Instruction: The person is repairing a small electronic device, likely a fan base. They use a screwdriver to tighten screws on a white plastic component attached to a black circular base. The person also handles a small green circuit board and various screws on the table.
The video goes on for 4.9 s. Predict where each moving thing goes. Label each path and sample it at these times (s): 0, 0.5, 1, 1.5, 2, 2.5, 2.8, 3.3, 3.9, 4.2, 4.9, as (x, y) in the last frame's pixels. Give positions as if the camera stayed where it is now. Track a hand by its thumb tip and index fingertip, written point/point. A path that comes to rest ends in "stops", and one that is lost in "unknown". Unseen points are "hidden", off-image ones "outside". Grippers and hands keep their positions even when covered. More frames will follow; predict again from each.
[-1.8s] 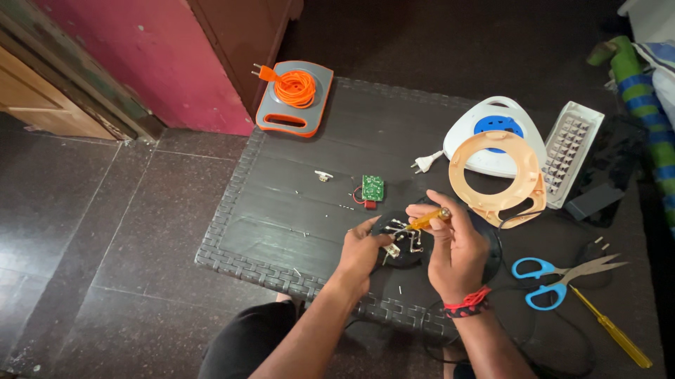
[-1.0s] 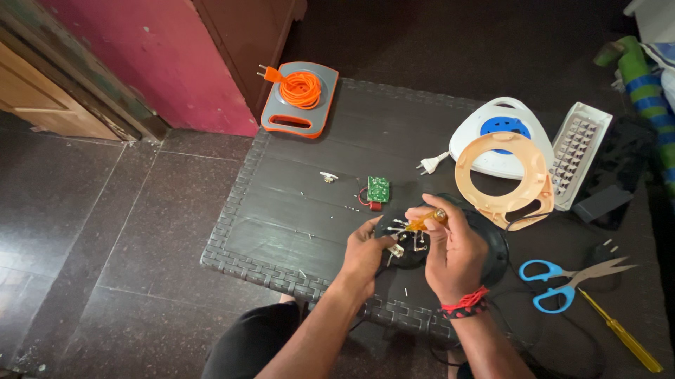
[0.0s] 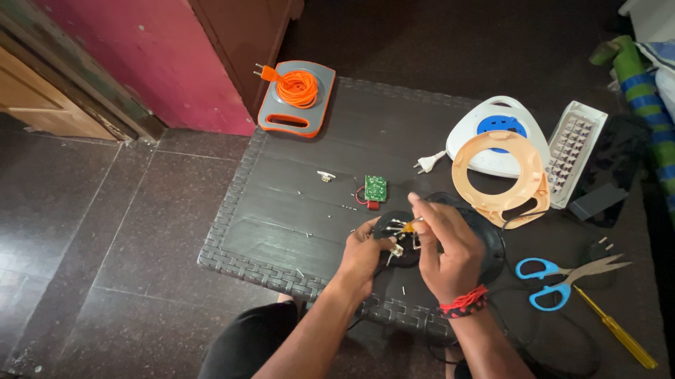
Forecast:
black round socket base with metal strips and white terminal: (401, 239) (401, 239) (401, 240) (402, 241) (402, 240) (403, 240) (403, 239) (394, 237) (307, 211) (247, 209) (241, 223)
short amber-handled screwdriver: (409, 226) (409, 224) (409, 225) (407, 227) (412, 224) (407, 225) (416, 223) (407, 228) (412, 221) (356, 230) (333, 231)
left hand: (393, 240)/(392, 220) (394, 242)/(391, 219) (393, 241)/(391, 220) (394, 243)/(392, 221) (394, 245)/(393, 222) (395, 241)/(395, 221) (396, 241)/(396, 221) (390, 239)/(388, 216) (299, 216)/(288, 197) (239, 215)/(224, 203) (230, 229)/(218, 218)
right hand: (419, 217)/(415, 194) (417, 218)/(414, 196) (419, 219)/(416, 191) (415, 215)/(412, 196) (417, 215)/(423, 199) (411, 217)/(407, 203) (404, 217)/(418, 209) (391, 225)/(408, 217) (395, 217)/(394, 214) (338, 233)/(341, 225) (318, 234)/(324, 216)

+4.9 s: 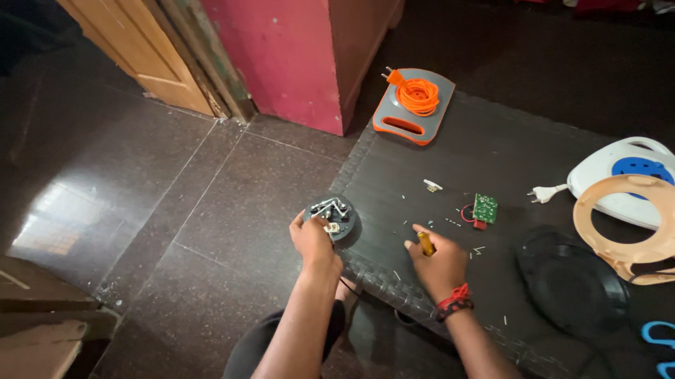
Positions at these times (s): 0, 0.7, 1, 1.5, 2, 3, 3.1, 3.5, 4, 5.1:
black round socket base with metal strips and white terminal: (331, 217) (340, 221) (341, 223) (374, 222) (392, 214) (446, 250) (447, 247) (469, 239) (461, 226) (463, 219)
short amber-handled screwdriver: (425, 243) (410, 241) (410, 237) (417, 232) (445, 234) (482, 266) (481, 265) (504, 252) (532, 244) (510, 248)
left hand: (322, 221)/(309, 208) (331, 225)/(322, 209) (333, 226)/(324, 209) (362, 223)/(361, 204) (389, 227)/(385, 197) (436, 261)/(447, 254) (436, 257)/(447, 256) (457, 248)/(464, 237) (467, 238)/(457, 222) (481, 233)/(467, 222)
right hand: (409, 243)/(416, 226) (393, 236)/(398, 229) (395, 233)/(397, 231) (398, 226)/(394, 223) (428, 222)/(423, 222) (478, 266)/(480, 264) (477, 267)/(480, 267) (488, 253)/(495, 247) (505, 236)/(505, 236) (490, 233)/(481, 230)

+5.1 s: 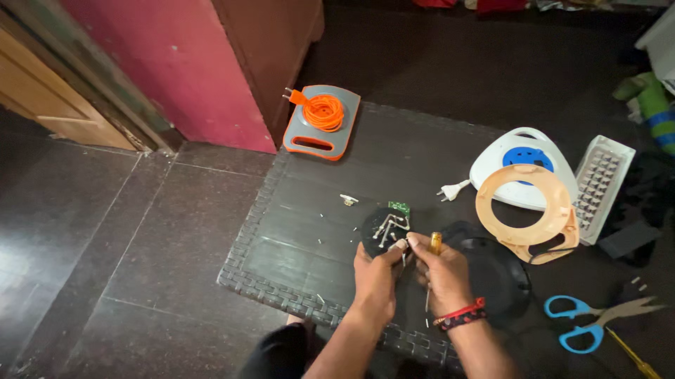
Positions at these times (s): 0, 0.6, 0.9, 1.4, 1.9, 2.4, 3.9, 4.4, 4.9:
black round socket base with metal strips and white terminal: (385, 233) (387, 234) (388, 233) (393, 238) (391, 242) (388, 242) (387, 251) (390, 250) (392, 255)
short amber-handled screwdriver: (435, 253) (429, 255) (429, 254) (429, 260) (432, 265) (433, 261) (452, 239) (434, 245) (432, 247)
left hand: (403, 245)/(390, 235) (399, 243)/(386, 238) (397, 241)/(386, 235) (400, 250)/(388, 239) (400, 257)/(388, 243) (402, 259)/(393, 239) (391, 259)/(384, 243) (390, 261)/(386, 246) (391, 264)/(385, 243)
right hand: (414, 242)/(408, 239) (410, 248)/(413, 255) (412, 244)/(411, 250) (412, 245)/(416, 255) (410, 249)/(406, 247) (407, 248)/(406, 242) (466, 233)/(467, 210) (444, 242)/(446, 214) (451, 239)/(447, 212)

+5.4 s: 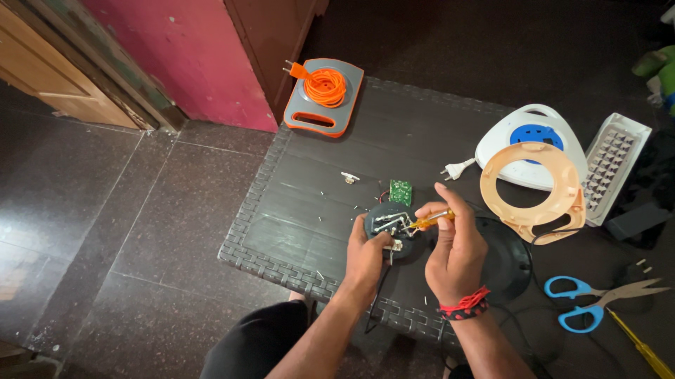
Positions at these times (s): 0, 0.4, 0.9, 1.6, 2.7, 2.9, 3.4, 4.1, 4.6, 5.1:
black round socket base with metal strips and white terminal: (392, 230) (391, 232) (390, 236) (390, 232) (390, 235) (393, 237) (393, 236) (395, 238) (395, 238) (399, 241)
short amber-handled screwdriver: (427, 222) (418, 224) (413, 228) (432, 222) (413, 227) (414, 229) (415, 230) (417, 227) (419, 227) (427, 226)
left hand: (389, 238)/(385, 219) (387, 240)/(383, 219) (385, 240)/(381, 223) (395, 240)/(382, 219) (404, 243)/(384, 221) (403, 245)/(385, 222) (403, 247)/(386, 224) (403, 248)/(387, 225) (404, 250)/(389, 225) (408, 255)/(392, 218)
right hand: (444, 214)/(439, 188) (429, 215)/(422, 189) (410, 220)/(408, 197) (451, 215)/(446, 187) (424, 218)/(416, 196) (423, 218)/(417, 195) (427, 219)/(420, 194) (423, 220)/(425, 195) (418, 218)/(424, 191) (421, 219)/(430, 196)

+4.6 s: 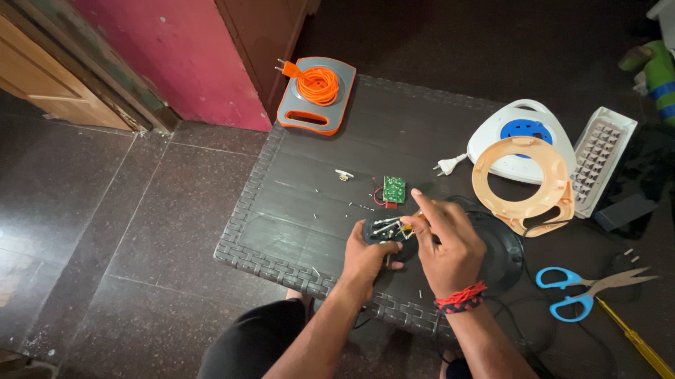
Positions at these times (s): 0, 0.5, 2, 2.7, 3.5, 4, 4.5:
black round socket base with metal strips and white terminal: (389, 235) (393, 238) (396, 242) stops
short amber-handled screwdriver: (411, 222) (420, 222) (424, 228) (422, 229) (417, 232) stops
left hand: (398, 246)/(383, 222) (402, 252)/(386, 215) (403, 266)/(395, 218) (404, 266)/(396, 218) (404, 267)/(397, 220) (405, 268)/(399, 223) (407, 268)/(402, 223)
right hand: (411, 214)/(417, 187) (414, 214)/(422, 192) (438, 216)/(431, 197) (437, 217)/(430, 197) (420, 220)/(417, 198) (428, 223)/(420, 199) (422, 218)/(415, 204)

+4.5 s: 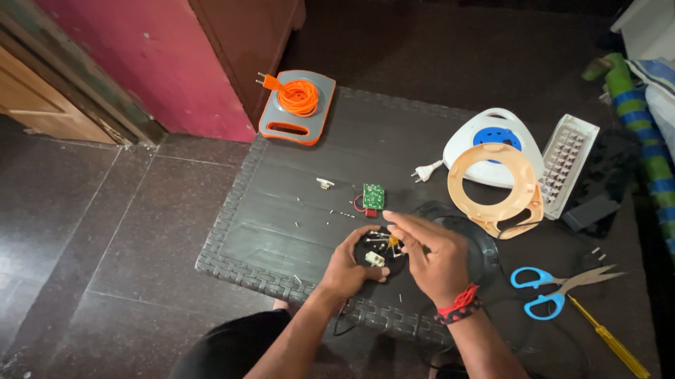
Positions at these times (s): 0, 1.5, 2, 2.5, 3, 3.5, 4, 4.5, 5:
black round socket base with metal strips and white terminal: (380, 253) (380, 252) (297, 205) (242, 216) (286, 228) (322, 246) (299, 241) (353, 300) (328, 356)
short amber-handled screwdriver: (393, 241) (403, 240) (400, 198) (304, 234) (331, 210) (339, 217) stops
left hand: (388, 274)/(383, 230) (386, 272)/(381, 231) (298, 206)/(288, 194) (219, 205)/(207, 207) (275, 218)/(280, 215) (299, 243)/(311, 233) (268, 249)/(291, 237) (345, 276)/(335, 282) (317, 332)/(304, 325)
right hand: (396, 225)/(389, 211) (407, 227)/(426, 230) (396, 225)/(397, 222) (317, 250)/(319, 250) (330, 229)/(330, 225) (398, 256)/(404, 245) (463, 258)/(459, 253) (382, 341)/(393, 335) (381, 304)/(388, 307)

